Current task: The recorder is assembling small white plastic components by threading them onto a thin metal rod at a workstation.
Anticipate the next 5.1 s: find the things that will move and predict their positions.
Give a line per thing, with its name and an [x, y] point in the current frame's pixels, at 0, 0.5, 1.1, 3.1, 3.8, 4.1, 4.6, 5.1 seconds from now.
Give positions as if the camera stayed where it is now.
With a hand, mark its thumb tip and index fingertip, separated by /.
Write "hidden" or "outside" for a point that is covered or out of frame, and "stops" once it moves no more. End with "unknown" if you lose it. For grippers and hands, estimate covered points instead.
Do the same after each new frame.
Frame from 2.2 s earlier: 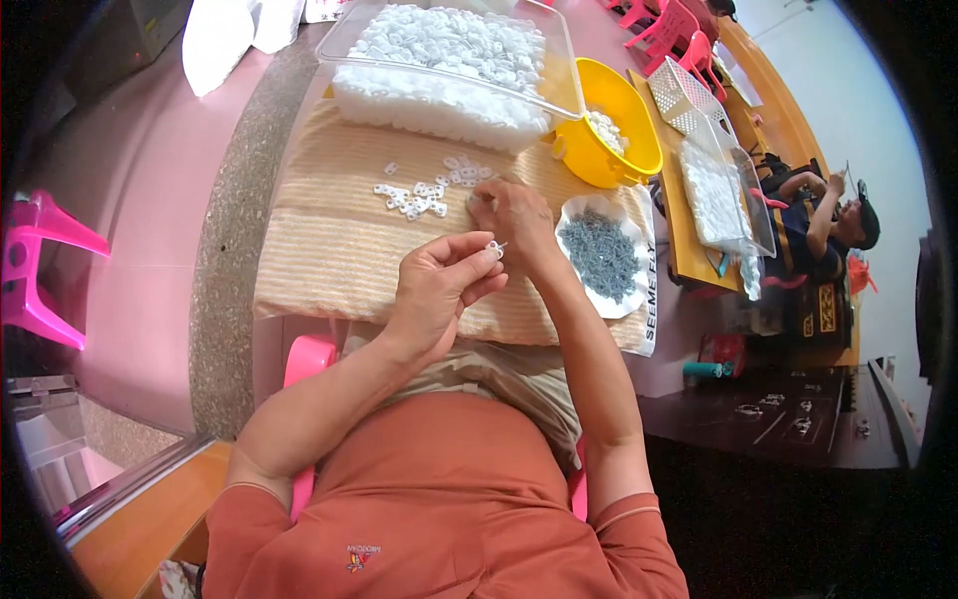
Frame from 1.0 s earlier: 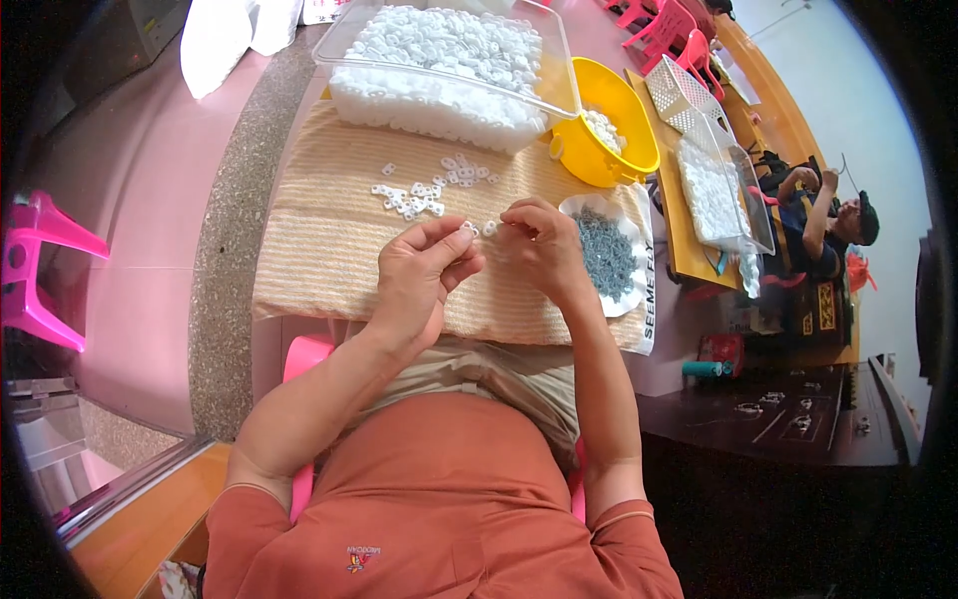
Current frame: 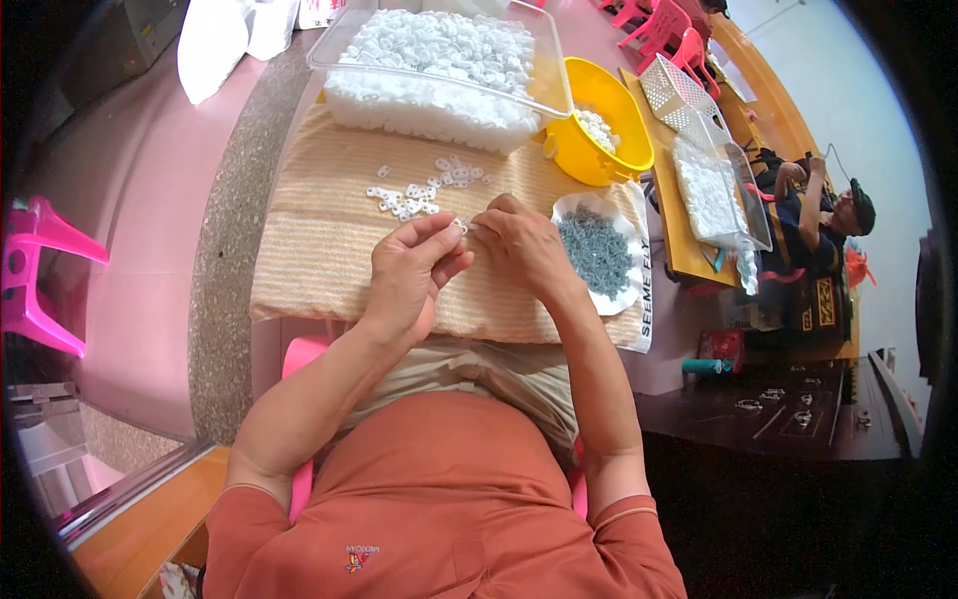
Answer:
small white plastic piece with metal spring: [460, 226] [460, 226] [464, 231] [485, 268] [485, 274] [487, 275] [495, 273] [499, 278]
small white oval plastic piece: hidden hidden [488, 231] [496, 268] [494, 271] [496, 273] [503, 273] [506, 279]
left hand: [450, 229]/[449, 220] [452, 230]/[450, 219] [457, 235]/[457, 226] [479, 268]/[482, 262] [482, 273]/[485, 266] [482, 273]/[485, 270] [489, 272]/[488, 270] [495, 279]/[488, 282]
right hand: [485, 230]/[485, 223] [476, 224]/[484, 227] [492, 245]/[489, 219] [500, 279]/[491, 255] [497, 285]/[488, 261] [498, 288]/[488, 262] [505, 285]/[494, 264] [509, 292]/[498, 267]

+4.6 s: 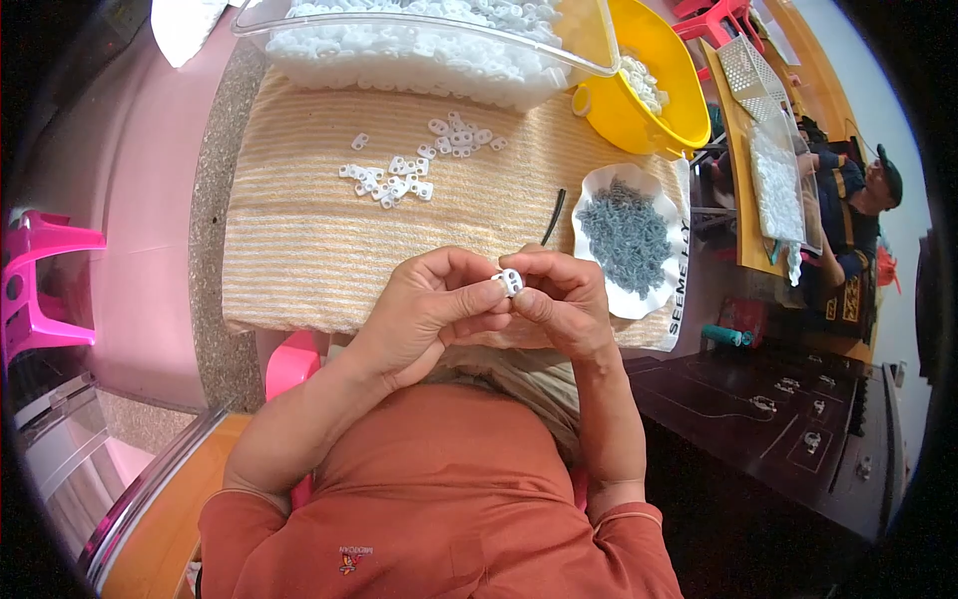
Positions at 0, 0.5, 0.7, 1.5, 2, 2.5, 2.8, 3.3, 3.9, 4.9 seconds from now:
small white plastic piece with metal spring: [501, 282] [505, 296] [507, 301] hidden hidden hidden hidden hidden hidden hidden
small white oval plastic piece: [512, 282] [514, 298] [517, 305] hidden hidden hidden hidden hidden hidden hidden
small white two-hole plastic piece: [497, 144] [497, 144] [497, 144] [497, 144] hidden hidden hidden hidden hidden [494, 172]
left hand: [493, 284]/[493, 276] [499, 299]/[491, 299] [504, 304]/[494, 306] [430, 499]/[446, 482] outside outside outside unknown
right hand: [515, 297]/[502, 266] [517, 317]/[505, 280] [516, 326]/[506, 286] [696, 116]/[699, 112] [560, 136]/[561, 120] [501, 155]/[495, 120] [496, 159]/[494, 146] [505, 162]/[493, 149] [498, 157]/[498, 145] [506, 196]/[493, 181]

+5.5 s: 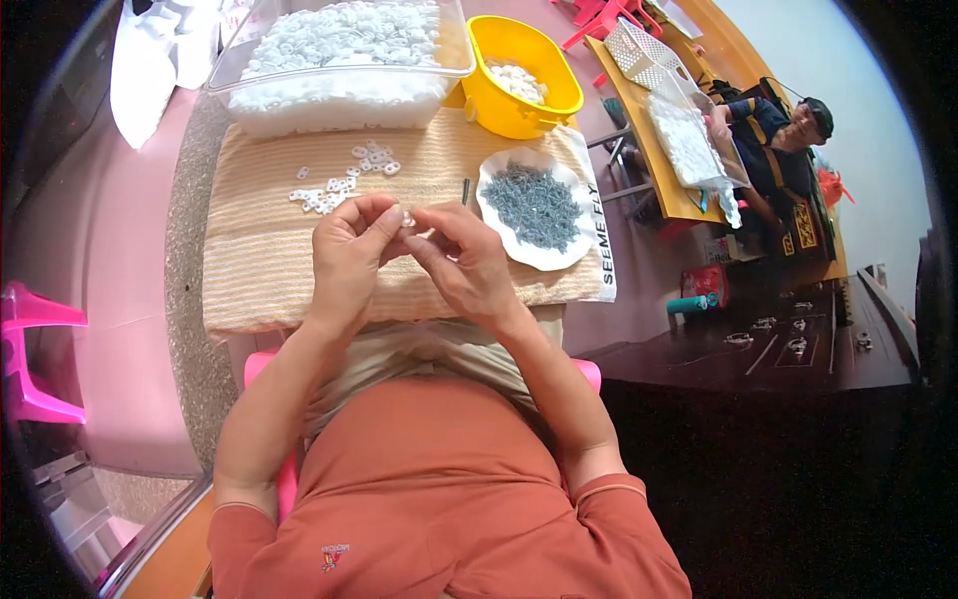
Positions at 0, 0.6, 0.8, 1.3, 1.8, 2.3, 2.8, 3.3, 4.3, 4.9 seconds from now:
small white two-hole plastic piece: [407, 219] [414, 218] [417, 220] hidden hidden hidden [449, 251] [468, 264] [449, 250] hidden
tiny metal spring: hidden hidden hidden hidden hidden hidden [506, 256] [473, 266] hidden hidden
left hand: [392, 207]/[396, 205] [405, 218]/[406, 208] [408, 221]/[409, 213] [412, 226]/[413, 216] [419, 233]/[420, 226] [425, 237]/[428, 231] [444, 253]/[448, 247] [460, 268]/[465, 265] [445, 248]/[449, 257] [438, 240]/[442, 250]
right hand: [419, 242]/[416, 218] [523, 264]/[535, 245] [519, 265]/[531, 245] [517, 263]/[525, 249] [516, 261]/[519, 253] [519, 259]/[523, 255] [511, 262]/[514, 259] [477, 274]/[483, 269] [457, 257]/[459, 253] [450, 241]/[448, 248]

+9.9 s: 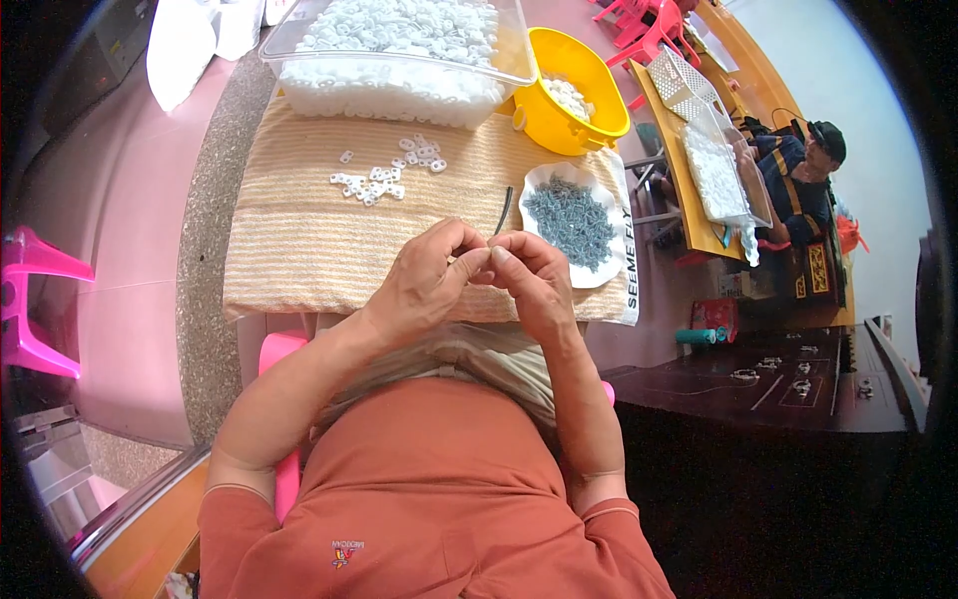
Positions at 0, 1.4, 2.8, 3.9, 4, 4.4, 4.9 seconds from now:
left hand: [487, 253]/[481, 253] [485, 244]/[489, 258] [484, 248]/[483, 252] [440, 203]/[441, 210] [441, 204]/[441, 211] [451, 210]/[450, 219] [453, 213]/[456, 224]
right hand: [499, 249]/[490, 251] [491, 260]/[493, 252] [489, 258]/[487, 250] [516, 225]/[518, 214] [515, 226]/[517, 216] [498, 230]/[502, 224] [499, 233]/[499, 226]

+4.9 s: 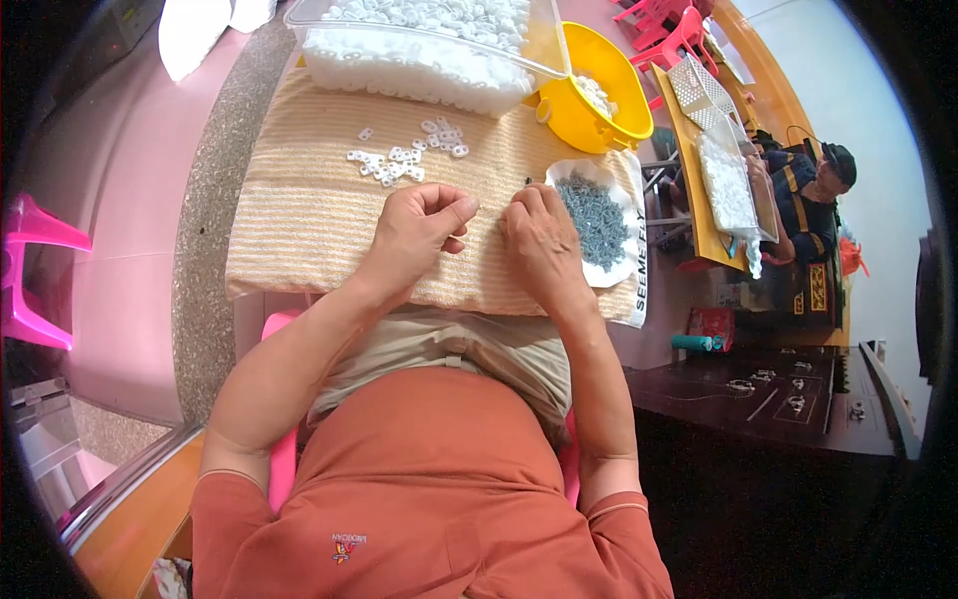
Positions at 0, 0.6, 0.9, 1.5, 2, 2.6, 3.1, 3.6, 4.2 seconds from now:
tiny metal spring: hidden hidden hidden [551, 197] [531, 223] [498, 238] [495, 248] [491, 252] [491, 257]
left hand: [473, 201]/[474, 212] [472, 203]/[471, 213] [473, 201]/[472, 213] [476, 207]/[476, 216] [484, 227]/[484, 225] [484, 239]/[489, 233] [482, 242]/[484, 235] [478, 243]/[482, 237] [480, 249]/[483, 243]
right hand: [514, 224]/[515, 217] [515, 229]/[510, 222] [524, 207]/[516, 197] [554, 201]/[553, 199] [536, 225]/[532, 223] [506, 242]/[498, 239] [502, 249]/[498, 245] [499, 254]/[497, 250] [496, 256]/[496, 254]

